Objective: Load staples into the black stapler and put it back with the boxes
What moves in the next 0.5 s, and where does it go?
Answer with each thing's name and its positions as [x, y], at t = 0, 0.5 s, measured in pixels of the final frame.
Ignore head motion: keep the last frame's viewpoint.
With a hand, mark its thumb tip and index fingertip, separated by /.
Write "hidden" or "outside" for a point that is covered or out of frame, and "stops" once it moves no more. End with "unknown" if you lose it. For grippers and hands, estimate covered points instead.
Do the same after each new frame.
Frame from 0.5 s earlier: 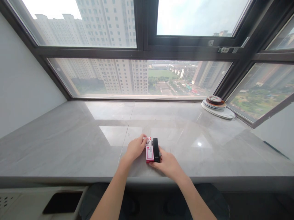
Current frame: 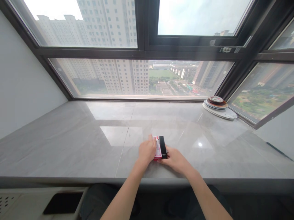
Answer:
black stapler: [163, 147] [199, 141]
small white box: [155, 140] [190, 133]
pink staple box: [158, 150] [196, 144]
left hand: [156, 139]/[153, 136] [193, 129]/[188, 132]
right hand: [161, 160]/[159, 152] [198, 152]/[197, 148]

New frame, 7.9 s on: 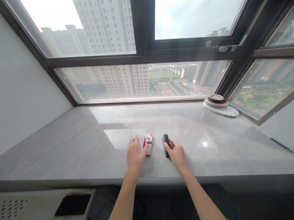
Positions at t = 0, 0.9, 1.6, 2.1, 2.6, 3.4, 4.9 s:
black stapler: [167, 145] [166, 145] [166, 146] [148, 150] [161, 145] stops
pink staple box: [149, 150] [149, 150] [146, 145] [151, 150] [157, 156] stops
pink staple box: [141, 142] [125, 136] stops
left hand: [145, 143]/[139, 136] [123, 151]/[121, 146] [149, 147]/[146, 141] [154, 164]/[153, 150] [151, 162]/[152, 155] [151, 164]/[151, 154] [147, 155]/[146, 163]
right hand: [166, 143]/[167, 142] [165, 143]/[167, 142] [167, 144]/[168, 141] [145, 147]/[147, 142] [179, 139]/[176, 141] [166, 150]/[168, 152] [166, 155]/[168, 161]

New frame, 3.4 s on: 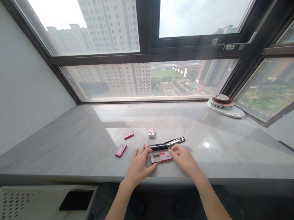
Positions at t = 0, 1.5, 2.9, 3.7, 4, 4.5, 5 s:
black stapler: [166, 144] [166, 144] [157, 141] [162, 143] [162, 143] [168, 149] [167, 150]
pink staple box: [163, 157] [160, 156] [159, 156] [124, 150] [124, 144] [144, 144] hidden
pink staple box: [129, 135] [129, 135] [129, 135] [129, 135] [128, 135] [141, 135] [148, 133]
left hand: [154, 164]/[154, 153] [150, 154]/[149, 162] [156, 153]/[156, 146] [130, 149]/[127, 152] [126, 145]/[125, 131] [146, 144]/[143, 133] [154, 141]/[156, 133]
right hand: [170, 150]/[171, 152] [169, 155]/[171, 161] [157, 141]/[156, 138] [162, 143]/[161, 141] [162, 143]/[161, 141] [165, 143]/[166, 140] [167, 145]/[167, 144]

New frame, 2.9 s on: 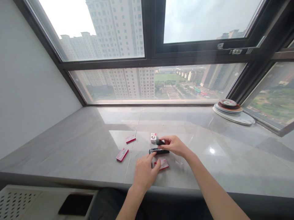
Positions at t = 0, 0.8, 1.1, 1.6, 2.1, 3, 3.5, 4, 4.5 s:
black stapler: [159, 148] [165, 150] [165, 150] [171, 156] [170, 157] [128, 149] stops
small white box: [154, 137] [154, 137] [154, 137] [154, 137] [155, 140] [125, 142] stops
pink staple box: [162, 164] [126, 155] [125, 148] [146, 150] hidden hidden [121, 153] stops
pink staple box: [122, 155] hidden hidden hidden hidden hidden [117, 153] stops
pink staple box: [131, 139] [131, 139] [130, 140] [143, 141] [150, 139] [130, 141] [119, 142] stops
left hand: [159, 160]/[158, 153] [132, 155]/[128, 157] [127, 150]/[127, 135] [148, 150]/[146, 138] [156, 148]/[158, 139] [122, 149]/[126, 140] [116, 149]/[120, 141] [162, 161]/[160, 147] unknown
right hand: [160, 148]/[159, 144] [165, 151]/[164, 148] [165, 151]/[164, 148] [168, 151]/[169, 146] [170, 152]/[170, 151] [129, 150]/[128, 149] [147, 146]/[146, 142] [165, 162]/[166, 148] unknown

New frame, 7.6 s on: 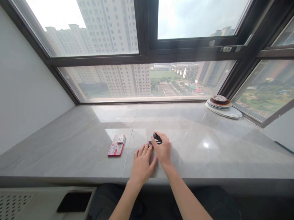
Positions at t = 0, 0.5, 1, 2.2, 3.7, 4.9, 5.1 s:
black stapler: [156, 140] [164, 141] [163, 141] [163, 141] [165, 145] [159, 145] [156, 145]
pink staple box: [119, 150] [119, 150] [140, 155] [160, 154] [161, 159] stops
left hand: [155, 157]/[155, 146] [151, 155]/[148, 142] [138, 161]/[141, 155] [156, 159]/[157, 146] [156, 152]/[155, 147] stops
right hand: [154, 137]/[155, 133] [186, 141]/[185, 137] [167, 154]/[166, 156] [162, 151]/[160, 152] [157, 146]/[155, 147] [163, 141]/[164, 140] [155, 146]/[158, 144]

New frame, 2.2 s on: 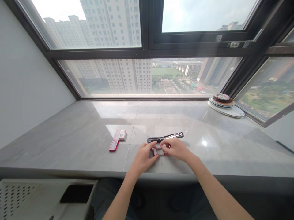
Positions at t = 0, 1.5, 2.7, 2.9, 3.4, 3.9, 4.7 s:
black stapler: [165, 137] [167, 142] [161, 141] [158, 142] [173, 142] [163, 147] [163, 147]
pink staple box: [161, 150] [162, 155] [162, 155] [162, 155] [162, 155] [157, 151] [156, 154]
pink staple box: [114, 144] [114, 144] [114, 144] [114, 144] [114, 144] [114, 144] [124, 153]
left hand: [157, 155]/[158, 142] [157, 148]/[156, 143] [157, 148]/[156, 143] [157, 148]/[157, 142] [154, 156]/[170, 153] [154, 159]/[159, 140] [127, 158]/[126, 146]
right hand: [163, 147]/[161, 149] [158, 143]/[156, 143] [165, 138]/[166, 136] [157, 143]/[159, 140] [169, 138]/[173, 138] [164, 143]/[162, 140] [163, 144]/[163, 141]

